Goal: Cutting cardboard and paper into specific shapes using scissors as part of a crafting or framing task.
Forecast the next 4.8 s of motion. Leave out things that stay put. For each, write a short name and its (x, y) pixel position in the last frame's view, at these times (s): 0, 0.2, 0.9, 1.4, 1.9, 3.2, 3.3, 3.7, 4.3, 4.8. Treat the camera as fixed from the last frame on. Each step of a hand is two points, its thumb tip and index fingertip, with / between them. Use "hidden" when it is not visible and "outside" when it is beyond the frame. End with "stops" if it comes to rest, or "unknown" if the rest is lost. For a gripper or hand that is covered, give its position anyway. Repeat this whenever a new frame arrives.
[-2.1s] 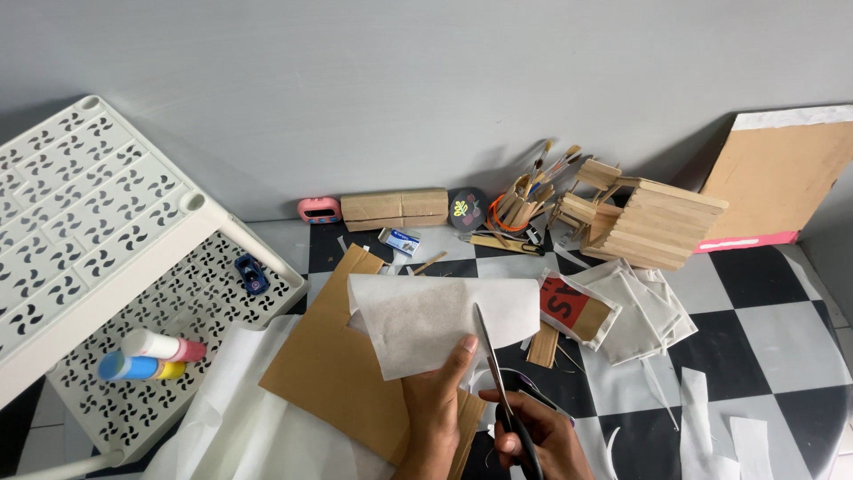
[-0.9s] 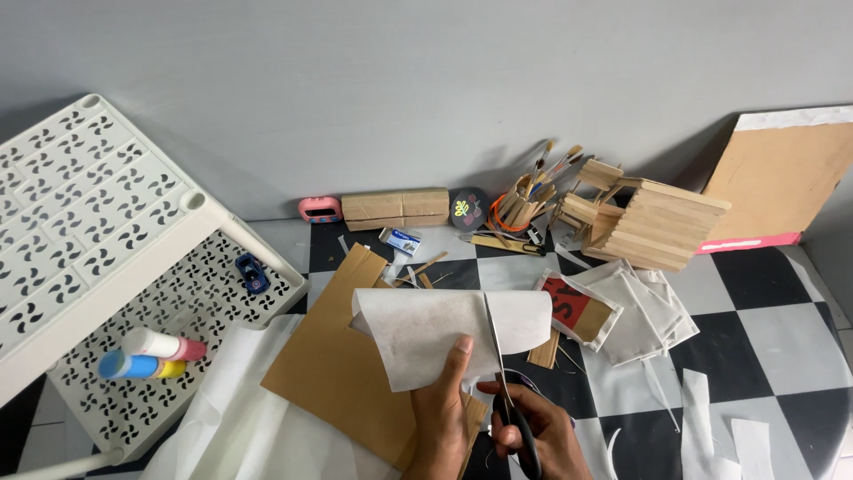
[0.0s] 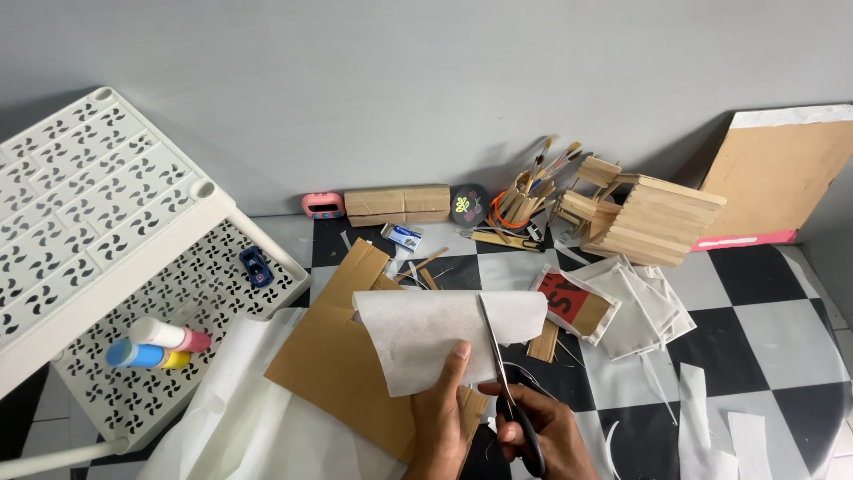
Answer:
black-handled scissors: (508, 396) (504, 400) (501, 399) (502, 390) (504, 386) (557, 428) (565, 427) (575, 419) (529, 424) (518, 410)
white paper-covered cardboard rectangle: (426, 343) (424, 346) (426, 346) (430, 346) (432, 346) (383, 364) (383, 371) (389, 382) (400, 387) (403, 391)
left hand: (461, 356)/(448, 339) (455, 354)/(444, 335) (451, 355)/(440, 338) (457, 362)/(447, 344) (459, 363)/(456, 350) (394, 371)/(371, 341) (395, 377)/(368, 349) (393, 389)/(380, 357) (401, 396)/(394, 362) (401, 398)/(397, 361)
right hand: (498, 430)/(484, 392) (499, 435)/(482, 395) (501, 439)/(477, 399) (505, 427)/(482, 404) (498, 419)/(483, 396) (604, 475)/(534, 453) (619, 476)/(544, 450) (650, 471)/(555, 445) (604, 468)/(525, 454) (579, 454)/(509, 433)

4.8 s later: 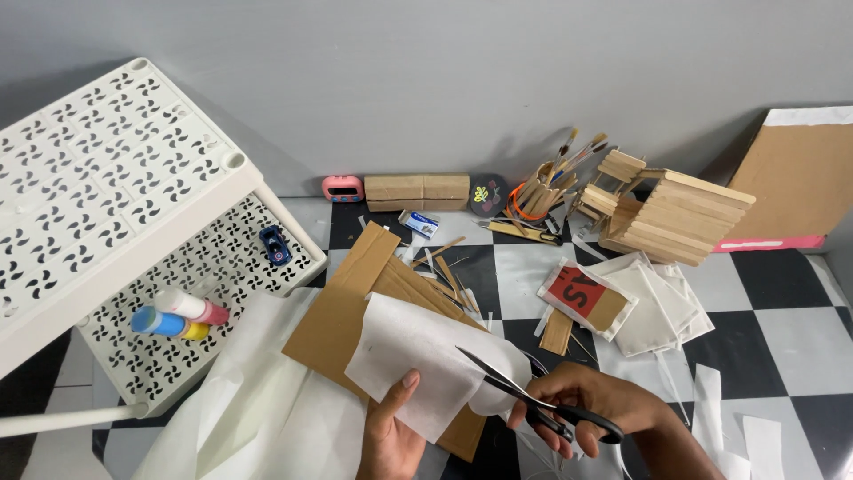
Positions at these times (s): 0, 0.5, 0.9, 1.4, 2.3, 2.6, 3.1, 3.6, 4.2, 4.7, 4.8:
black-handled scissors: (530, 400) (526, 398) (525, 396) (525, 394) (522, 387) (522, 387) (521, 383) (523, 383) (523, 382) (518, 377) (517, 375)
white paper-covered cardboard rectangle: (414, 376) (416, 375) (415, 373) (416, 373) (423, 376) (426, 377) (434, 375) stops
left hand: (414, 382)/(409, 347) (414, 382)/(409, 347) (413, 383)/(409, 349) (417, 385)/(410, 348) (424, 388)/(415, 347) (426, 390)/(420, 350) (437, 392)/(426, 349) (417, 374)/(413, 341) (422, 379)/(419, 344) stops
right hand: (592, 445)/(519, 423) (588, 439)/(514, 421) (582, 437)/(516, 419) (573, 438)/(518, 417) (568, 438)/(517, 411) (567, 436)/(516, 411) (564, 434)/(518, 408) (563, 433)/(514, 407) (569, 431)/(514, 403) (562, 426)/(510, 397) (561, 423)/(512, 396)

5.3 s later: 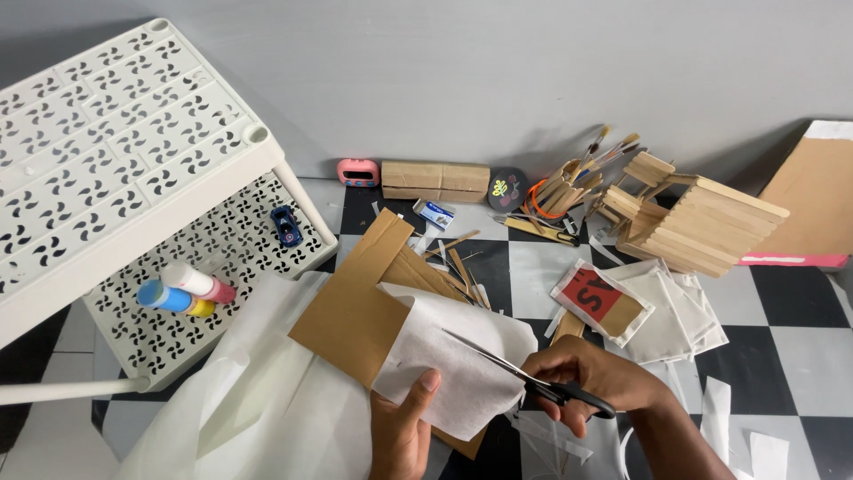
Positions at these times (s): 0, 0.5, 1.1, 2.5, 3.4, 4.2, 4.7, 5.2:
black-handled scissors: (526, 377) (517, 371) (480, 355) (464, 429) (484, 405) stops
white paper-covered cardboard rectangle: (448, 373) (445, 376) (437, 382) (417, 376) (478, 316) (493, 318) stops
white translucent paper offcut: hidden hidden (442, 313) (461, 260) stops
small purple stapler: hidden hidden (565, 401) (565, 401) (541, 390) (504, 372) stops
left hand: (433, 384)/(417, 343) (433, 386)/(416, 348) (426, 385)/(420, 357) (411, 406)/(388, 353) (479, 372)/(477, 362) (491, 373)/(485, 362) (487, 373)/(478, 367) (487, 375)/(477, 372)
right hand: (575, 430)/(527, 397) (561, 424)/(516, 388) (513, 403)/(488, 375) (478, 405)/(479, 378) (524, 399)/(539, 364) (510, 380)/(502, 372) (500, 386)/(495, 371) (503, 385)/(496, 374)

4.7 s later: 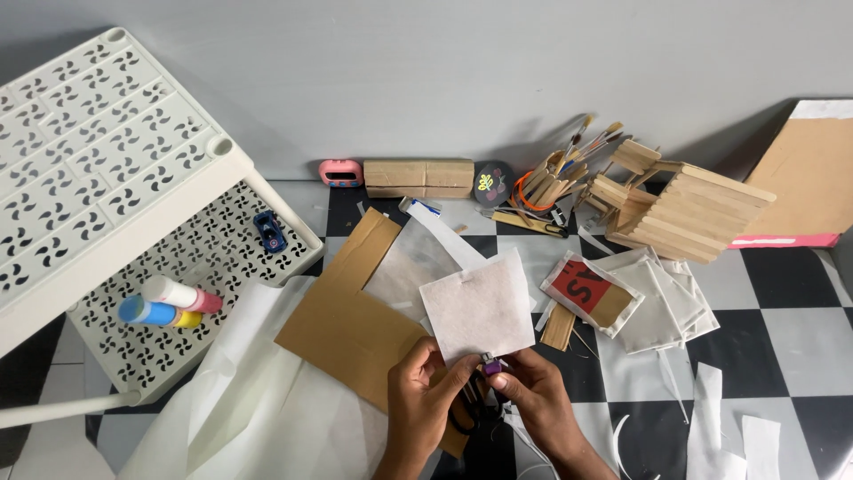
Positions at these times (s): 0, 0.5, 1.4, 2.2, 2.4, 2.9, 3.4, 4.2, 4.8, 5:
white paper-covered cardboard rectangle: (477, 309) (477, 311) (468, 313) (459, 332) (458, 328) (470, 345) (438, 307) (463, 320) stops
small purple stapler: (490, 365) (492, 364) (484, 357) (532, 347) (532, 346) (550, 327) (488, 354) (483, 360) stops
left hand: (476, 367)/(467, 360) (476, 369)/(466, 365) (483, 368)/(476, 351) (449, 365)/(449, 341) (462, 373)/(454, 351) (451, 385)/(454, 383) (441, 350)/(441, 339) (466, 366)/(463, 354) stops
right hand: (492, 378)/(487, 363) (495, 377)/(488, 366) (484, 370)/(478, 357) (505, 357)/(514, 338) (502, 356)/(513, 339) (519, 341)/(529, 323) (492, 363)/(478, 350) (482, 371)/(473, 358) stops

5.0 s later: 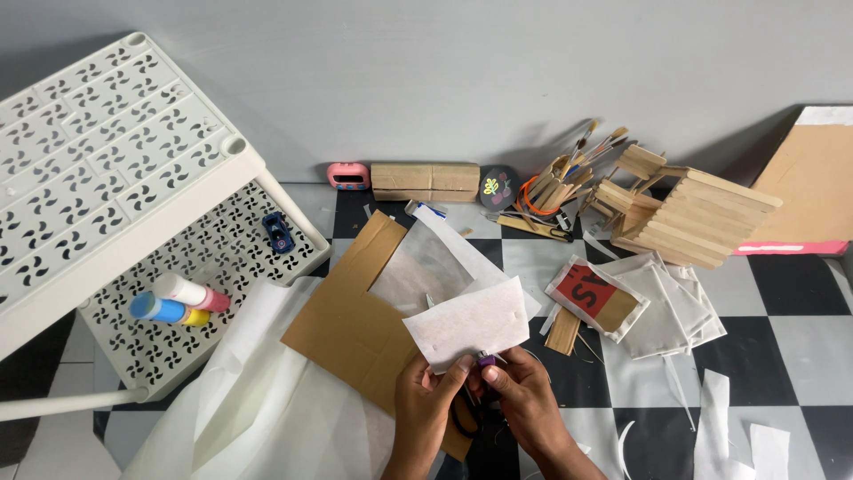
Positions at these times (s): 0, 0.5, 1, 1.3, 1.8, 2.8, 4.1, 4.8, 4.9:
white paper-covered cardboard rectangle: (468, 324) (464, 331) (459, 342) (457, 347) (457, 349) (466, 349) (469, 333) (454, 326) (458, 329)
small purple stapler: (486, 361) (479, 362) (471, 366) (471, 368) (473, 368) (529, 369) (529, 366) (485, 368) (482, 369)
left hand: (468, 367)/(466, 354) (486, 379)/(478, 358) (477, 386)/(471, 366) (476, 390)/(470, 367) (478, 395)/(470, 367) (442, 375)/(438, 342) (460, 371)/(459, 358) (453, 366)/(448, 352) (459, 369)/(454, 356)
right hand: (485, 370)/(477, 359) (479, 371)/(470, 351) (473, 379)/(467, 354) (474, 381)/(468, 357) (476, 379)/(472, 361) (489, 371)/(496, 347) (499, 368)/(495, 370) (486, 377)/(475, 364) (483, 379)/(474, 359)

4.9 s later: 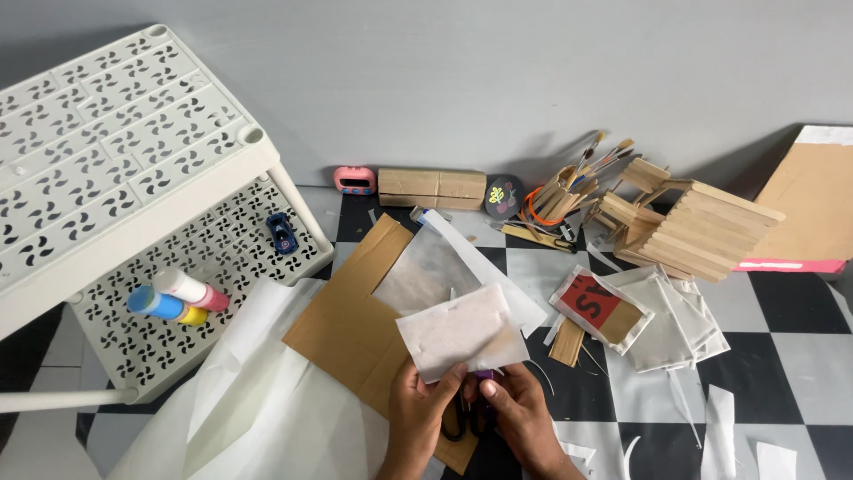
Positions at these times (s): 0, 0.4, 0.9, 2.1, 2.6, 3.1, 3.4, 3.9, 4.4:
white paper-covered cardboard rectangle: (461, 332) (453, 332) (473, 336) (479, 336) (478, 334) (478, 333) (477, 335) stops

